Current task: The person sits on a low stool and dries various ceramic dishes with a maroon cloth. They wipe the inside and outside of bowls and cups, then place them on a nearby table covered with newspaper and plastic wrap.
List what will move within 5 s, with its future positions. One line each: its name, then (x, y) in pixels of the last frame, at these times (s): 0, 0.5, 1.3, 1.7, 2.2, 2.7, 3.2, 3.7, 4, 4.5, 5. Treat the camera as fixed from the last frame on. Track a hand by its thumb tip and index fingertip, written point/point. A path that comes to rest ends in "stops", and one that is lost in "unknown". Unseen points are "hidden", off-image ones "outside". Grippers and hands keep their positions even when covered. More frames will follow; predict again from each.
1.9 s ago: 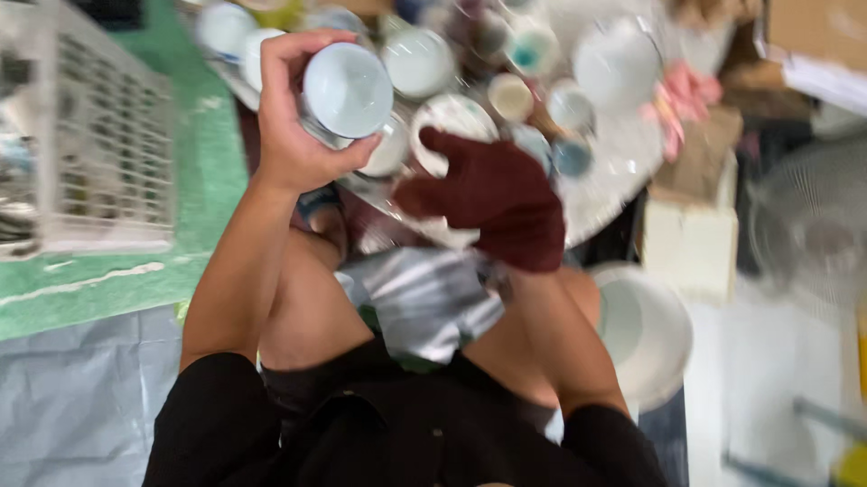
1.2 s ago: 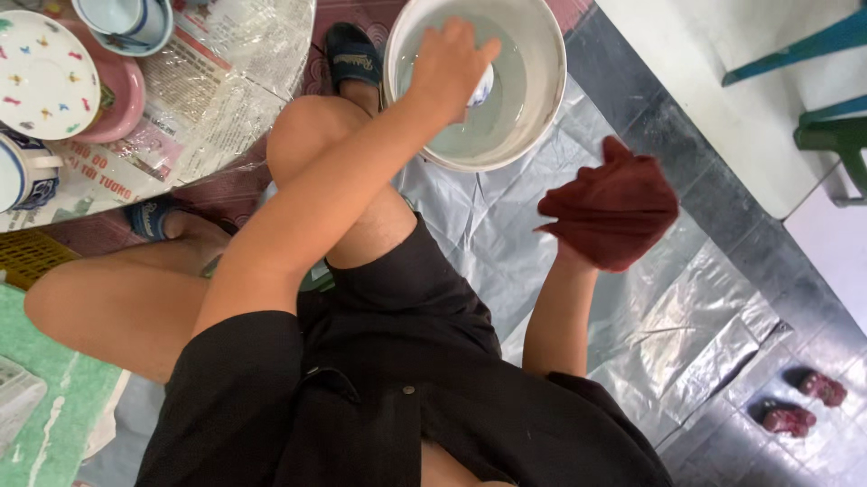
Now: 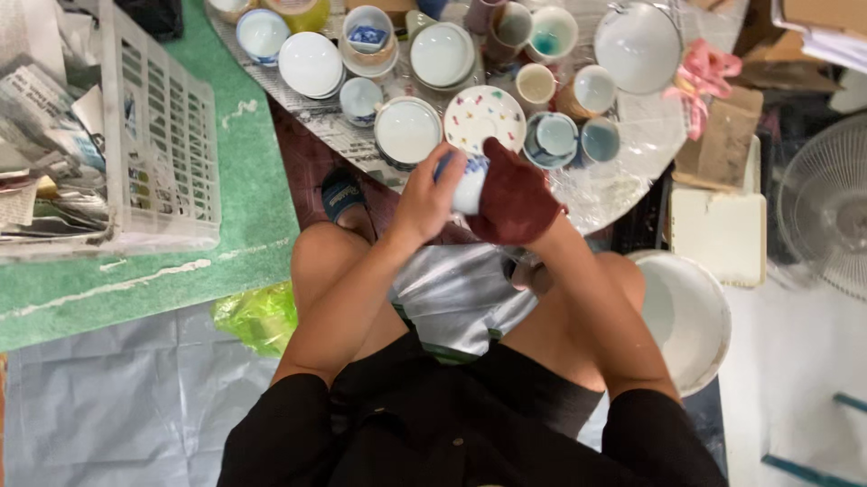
white cup with blue floral pattern: (465, 183) (464, 195) (475, 211) (464, 206) (470, 219) (472, 225) (477, 220) (458, 201) (462, 203) (469, 206) (460, 210)
maroon cloth: (515, 198) (500, 229) (561, 233) (502, 204) (488, 188) (499, 265) (500, 249) (580, 200) (426, 202) (495, 233) (492, 217)
left hand: (462, 162)/(466, 162) (472, 202)/(467, 157) (443, 179)/(473, 172) (437, 174)/(474, 186) (461, 203)/(470, 185) (468, 235)/(472, 191) (474, 219)/(477, 192) (417, 167)/(471, 169) (436, 170)/(473, 167) (471, 224)/(473, 168) (444, 172)/(485, 186)
right hand: (471, 217)/(478, 165) (458, 263)/(449, 211) (528, 226)/(535, 213) (509, 223)/(512, 217) (489, 274)/(480, 255) (485, 270)/(495, 233) (492, 276)/(491, 249) (532, 226)/(558, 175) (474, 237)/(454, 190) (505, 227)/(489, 237) (465, 263)/(462, 239)

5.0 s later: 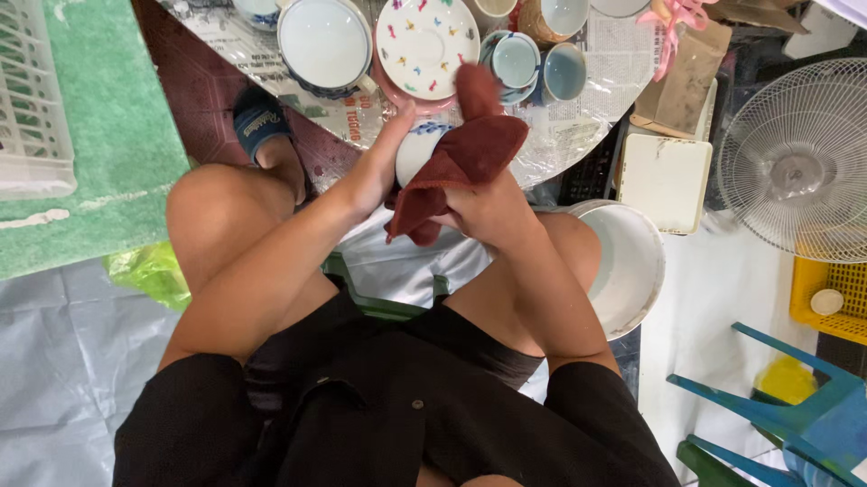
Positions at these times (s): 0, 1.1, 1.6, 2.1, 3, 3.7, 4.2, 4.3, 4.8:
white cup with blue floral pattern: (421, 153) (440, 161) (426, 173) (435, 169) (439, 161) (440, 164) (436, 149) (434, 160) (432, 159)
maroon cloth: (458, 162) (475, 162) (473, 174) (474, 179) (483, 167) (491, 158) (456, 190) stops
left hand: (402, 104)/(451, 124) (442, 191)/(438, 120) (399, 136)/(446, 144) (437, 220)/(452, 120) (416, 153)/(444, 131) (419, 176)/(441, 117) (426, 202)/(447, 115) (428, 206)/(440, 111) (427, 202)/(453, 129)
right hand: (427, 215)/(423, 188) (469, 192)/(450, 168) (427, 227)/(412, 204) (466, 191)/(447, 191) (436, 221)/(429, 202) (447, 218)/(433, 202) (480, 179)/(463, 143) (466, 187)/(454, 148) (461, 192)/(447, 166)

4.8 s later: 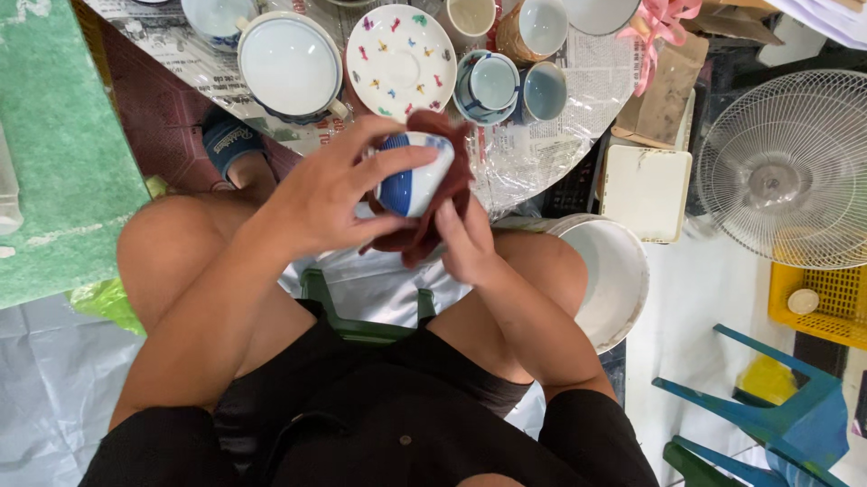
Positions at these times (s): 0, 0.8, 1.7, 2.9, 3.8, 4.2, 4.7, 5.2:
white cup with blue floral pattern: (413, 173) (419, 181) (410, 174) (434, 200) (414, 171) (403, 139) (413, 188) (431, 174)
maroon cloth: (444, 200) (452, 194) (447, 171) (472, 190) (470, 161) (484, 154) (452, 174) (467, 192)
left hand: (409, 217)/(433, 145) (420, 223)/(432, 145) (419, 200)/(430, 160) (448, 239)/(446, 155) (414, 221)/(406, 108) (370, 148)/(399, 83) (413, 165)/(423, 132) (454, 186)/(429, 131)
right hand: (443, 204)/(429, 178) (448, 198)/(424, 166) (429, 222)/(418, 200) (494, 160)/(453, 147) (425, 176)/(434, 88) (418, 172)/(416, 121) (411, 190)/(425, 147) (459, 144)/(441, 104)

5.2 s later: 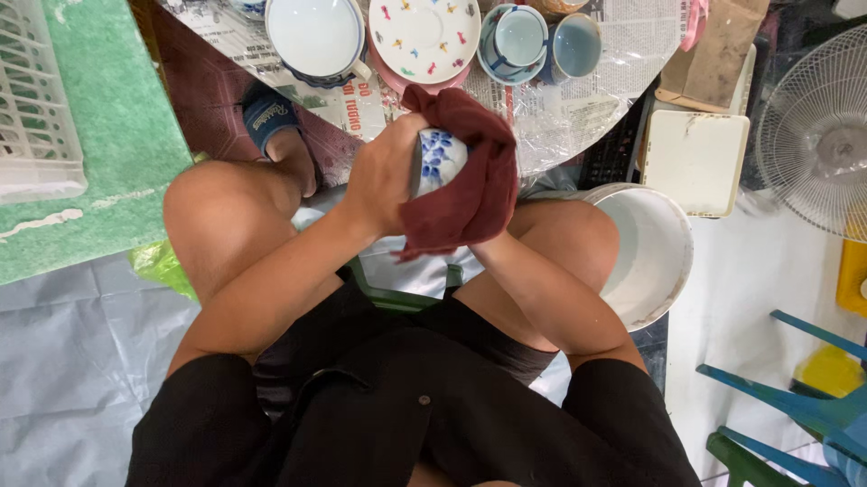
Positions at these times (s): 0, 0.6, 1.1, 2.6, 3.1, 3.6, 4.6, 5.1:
white cup with blue floral pattern: (436, 161) (420, 160) (414, 150) hidden hidden hidden hidden hidden
maroon cloth: (474, 179) (458, 164) (456, 166) (343, 142) (357, 190) (368, 190) (352, 136) (587, 217)
blue and white checkered cup: hidden hidden hidden outside outside outside outside (591, 132)
left hand: (460, 173)/(433, 117) (416, 135)/(430, 113) (445, 196)/(424, 99) unknown
right hand: (462, 128)/(443, 88) (440, 160)/(432, 134) (410, 159)/(410, 115) (290, 132)/(263, 159) (333, 171)/(282, 191) (342, 170)/(303, 181) (312, 179)/(292, 167) (513, 211)/(546, 143)

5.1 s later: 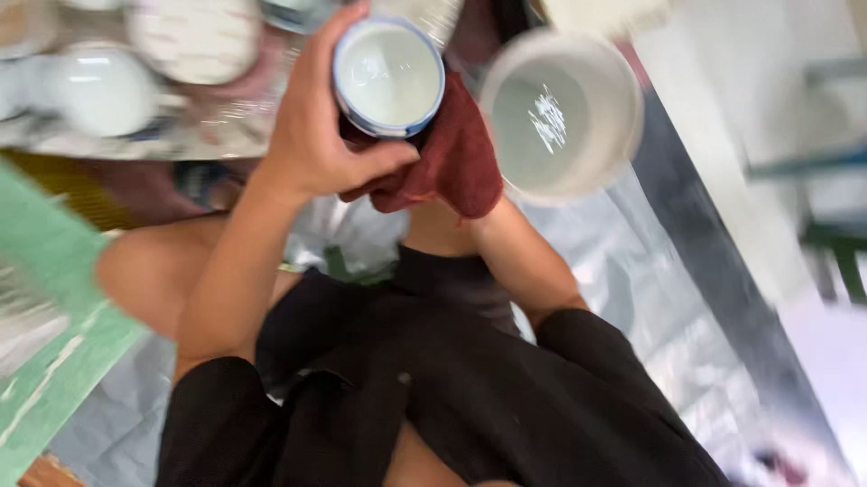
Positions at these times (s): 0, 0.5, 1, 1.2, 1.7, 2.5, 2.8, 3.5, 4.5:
maroon cloth: (447, 156) (687, 267) (681, 161) (496, 75) (317, 82) (325, 153) (345, 163) (264, 125) (302, 166)
blue and white checkered cup: (387, 77) (622, 137) (547, 100) (398, 76) (261, 96) (283, 129) (276, 112) hidden hidden
left hand: (414, 153)/(353, 20) (585, 149)/(655, 121) (542, 115)/(542, 67) (358, 77)/(383, 42) (255, 95)/(248, 68) (255, 105)/(286, 89) (289, 131)/(264, 76) (254, 124)/(270, 84) (331, 179)/(315, 127)
right hand: (372, 180)/(373, 105) (687, 248)/(676, 225) (618, 152)/(619, 180) (438, 126)/(436, 96) (297, 131)/(289, 113) (321, 179)/(313, 158) (327, 86)/(293, 110) (314, 163)/(287, 141) (332, 116)/(298, 102)

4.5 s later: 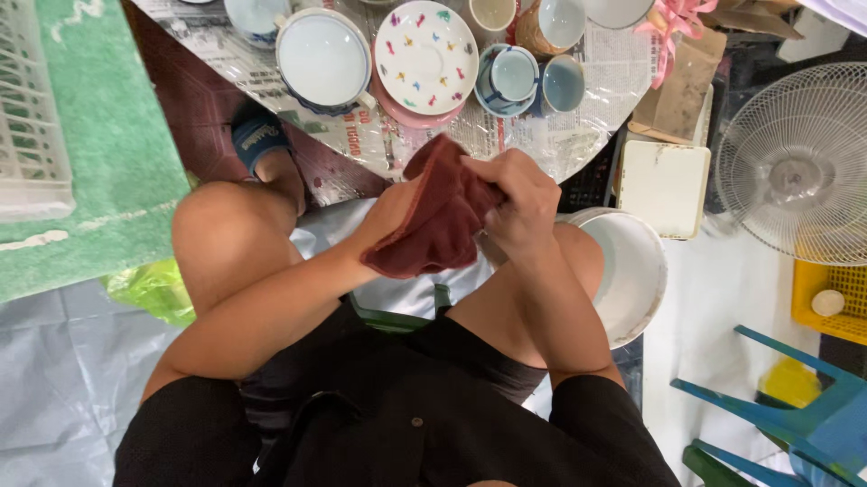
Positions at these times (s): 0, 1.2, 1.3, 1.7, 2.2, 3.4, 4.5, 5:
maroon cloth: (436, 210) (433, 191) (442, 187) (451, 249) (543, 175) (464, 195) (503, 176) (495, 179)
blue and white checkered cup: hidden (404, 188) (407, 187) (440, 198) (433, 175) (434, 198) (446, 177) (439, 178)
left hand: (458, 235)/(468, 183) (417, 181)/(424, 180) (419, 187)/(429, 173) (450, 261)/(452, 157) (408, 192)/(424, 128) (427, 168)/(451, 173) (467, 225)/(441, 117) (447, 218)/(443, 124)
right hand: (485, 180)/(473, 159) (448, 180)/(449, 146) (449, 170)/(459, 143) (420, 201)/(415, 170) (486, 176)/(500, 142) (433, 231)/(427, 200) (466, 191)/(473, 145) (463, 194)/(455, 151)

